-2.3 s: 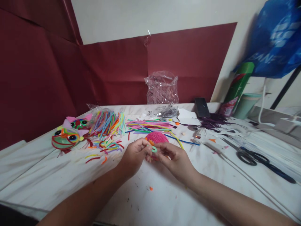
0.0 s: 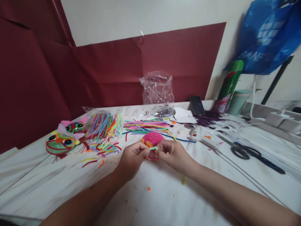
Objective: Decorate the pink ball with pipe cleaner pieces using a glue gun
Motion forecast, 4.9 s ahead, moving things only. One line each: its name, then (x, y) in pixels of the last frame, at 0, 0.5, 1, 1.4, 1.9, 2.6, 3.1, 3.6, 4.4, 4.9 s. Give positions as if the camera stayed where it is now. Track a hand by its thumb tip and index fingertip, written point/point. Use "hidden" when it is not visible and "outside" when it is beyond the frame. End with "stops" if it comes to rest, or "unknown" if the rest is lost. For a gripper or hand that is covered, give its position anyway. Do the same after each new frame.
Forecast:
pink ball with decorated face and orange ears: (153, 142) (153, 142) (153, 142) (155, 146) (149, 139) (149, 145) stops
short mint green pipe cleaner piece: (153, 148) (154, 155) (153, 156) (166, 132) (164, 132) (151, 146) stops
left hand: (149, 151)/(148, 157) (151, 154)/(152, 157) (149, 150)/(148, 154) (151, 155)/(152, 134) (151, 139)/(146, 130) (147, 144)/(147, 135) (152, 145)/(144, 135) (150, 142)/(144, 134) stops
right hand: (157, 153)/(162, 156) (156, 158)/(159, 163) (155, 159)/(160, 163) (162, 134)/(166, 139) (165, 134)/(165, 138) (158, 147)/(160, 151) (158, 149)/(160, 153) (157, 147)/(151, 145) (157, 147)/(155, 148) (156, 146)/(155, 147)

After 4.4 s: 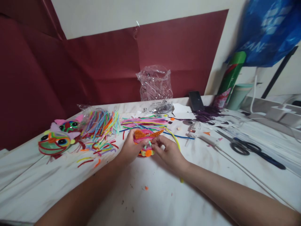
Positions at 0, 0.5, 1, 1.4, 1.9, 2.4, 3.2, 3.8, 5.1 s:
short mint green pipe cleaner piece: (148, 144) (149, 144) (150, 144) (151, 142) (148, 144) (148, 143) (151, 143) (151, 143) (141, 145)
left hand: (147, 139)/(141, 132) (148, 140)/(142, 132) (148, 140)/(143, 131) (148, 142)/(143, 132) (148, 142)/(143, 133) (147, 143)/(143, 133) (147, 142)/(143, 132) (147, 143)/(143, 132) (144, 145)/(141, 130)
right hand: (154, 145)/(152, 146) (153, 144)/(152, 145) (154, 145)/(153, 144) (154, 146)/(152, 146) (154, 146)/(145, 141) (153, 146)/(145, 142) (155, 145)/(145, 140) (155, 145)/(147, 141) (152, 144)/(144, 138)

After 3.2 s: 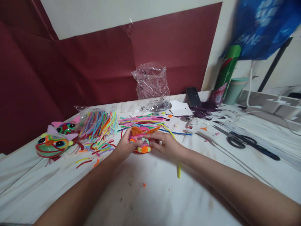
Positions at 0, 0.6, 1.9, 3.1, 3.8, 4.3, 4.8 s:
pink ball with decorated face and orange ears: (141, 139) (141, 140) (139, 141) (140, 140) (136, 136) (140, 137) (141, 138)
short mint green pipe cleaner piece: (146, 141) (146, 141) (136, 143) (139, 141) (160, 151) stops
white hot glue gun: (197, 131) (197, 131) (197, 131) (197, 131) (197, 131) (196, 129) (201, 111)
left hand: (143, 141)/(140, 130) (144, 141)/(140, 130) (140, 143)/(137, 128) (145, 147)/(138, 129) (139, 137)/(132, 128) (141, 144)/(135, 130) (142, 144)/(136, 131)
right hand: (152, 143)/(142, 138) (152, 143)/(144, 140) (148, 142)/(141, 137) (148, 140)/(145, 138) (162, 133)/(161, 132) (205, 135)/(203, 131) (197, 120)/(197, 127)

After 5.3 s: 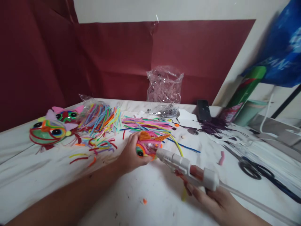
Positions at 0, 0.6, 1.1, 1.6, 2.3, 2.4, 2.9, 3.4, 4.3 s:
white hot glue gun: (188, 169) (182, 173) (182, 175) (184, 174) (182, 176) (183, 175) (181, 177) (182, 174) (184, 173)
right hand: (190, 187)/(182, 175) (187, 188)/(185, 190) (186, 186)/(189, 194) (186, 186)/(187, 192) (185, 185)/(186, 192) (184, 185)/(187, 191) (183, 184)/(188, 191) (185, 185)/(187, 191) (186, 184)/(187, 191)

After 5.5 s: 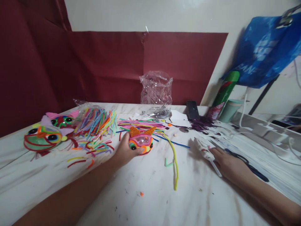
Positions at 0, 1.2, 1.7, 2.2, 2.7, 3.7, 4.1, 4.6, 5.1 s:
short mint green pipe cleaner piece: (167, 164) (155, 147) (146, 145) (146, 146) (146, 146) (146, 146) (146, 146) (143, 143) (144, 144)
left hand: (144, 148)/(137, 133) (143, 150)/(137, 134) (144, 152)/(138, 134) (146, 152)/(139, 132) (144, 148)/(138, 134) (143, 142)/(136, 133) (144, 142)/(136, 133) (140, 136)/(138, 133) (141, 144)/(139, 133)
right hand: (214, 159)/(207, 153) (154, 146)/(157, 149) (146, 147)/(152, 153) (151, 148)/(154, 153) (150, 148)/(154, 153) (150, 150)/(152, 153) (148, 149)/(152, 150) stops

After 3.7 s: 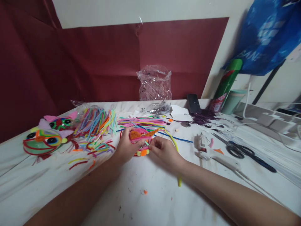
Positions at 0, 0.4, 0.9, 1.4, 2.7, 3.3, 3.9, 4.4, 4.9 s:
white hot glue gun: (208, 150) (208, 150) (208, 150) (208, 150) (208, 150) (208, 150) (208, 150) (205, 149) (238, 131)
left hand: (144, 139)/(136, 131) (144, 140)/(136, 131) (140, 134)/(138, 130) (142, 142)/(139, 131) (139, 140)/(138, 130) (144, 145)/(137, 130) (143, 144)/(136, 130) (144, 147)/(136, 128) (144, 150)/(137, 129)
right hand: (151, 147)/(154, 150) (149, 146)/(153, 147) (148, 145)/(153, 146) (149, 146)/(153, 146) (149, 144)/(153, 145) (147, 145)/(152, 146) (183, 121)/(184, 124) (222, 160)/(213, 152) (229, 143)/(225, 144)

